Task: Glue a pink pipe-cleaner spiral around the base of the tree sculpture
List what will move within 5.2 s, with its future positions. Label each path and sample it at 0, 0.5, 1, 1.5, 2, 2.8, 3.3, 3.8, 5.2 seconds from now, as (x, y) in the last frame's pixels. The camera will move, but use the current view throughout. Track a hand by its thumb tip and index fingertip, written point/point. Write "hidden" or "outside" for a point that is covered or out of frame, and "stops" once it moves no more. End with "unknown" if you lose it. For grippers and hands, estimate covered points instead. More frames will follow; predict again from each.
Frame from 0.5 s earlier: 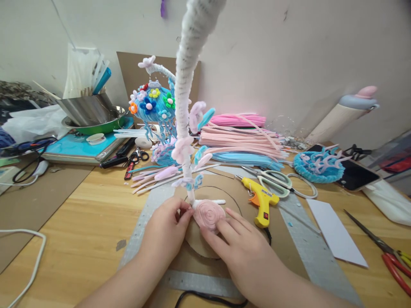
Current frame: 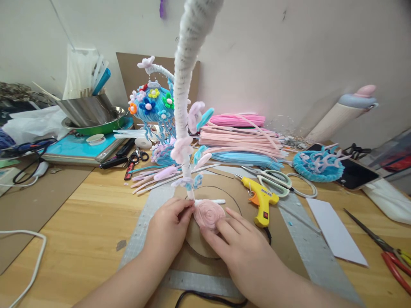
left hand: (191, 207)/(196, 205) (190, 206)/(196, 207) (186, 212)/(194, 205) (187, 213)/(198, 205) (190, 213)/(200, 207) (199, 217)/(200, 207) (200, 216)/(199, 207) (189, 212)/(200, 209) (185, 217)/(200, 208)
right hand: (219, 244)/(200, 225) (219, 245)/(201, 227) (217, 246)/(201, 227) (216, 244)/(200, 226) (217, 245)/(200, 226) (225, 225)/(230, 237) (227, 243)/(217, 243) (214, 255)/(210, 252) (223, 208)/(219, 204)

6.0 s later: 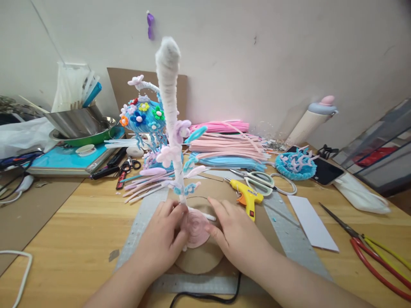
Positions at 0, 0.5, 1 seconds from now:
pink pipe-cleaner spiral: (196, 228) (190, 231) (188, 232)
left hand: (187, 224)/(192, 214) (177, 210)/(189, 214) (177, 211)/(189, 214)
right hand: (204, 222)/(207, 200) (190, 234)/(182, 221) (189, 232)/(183, 222)

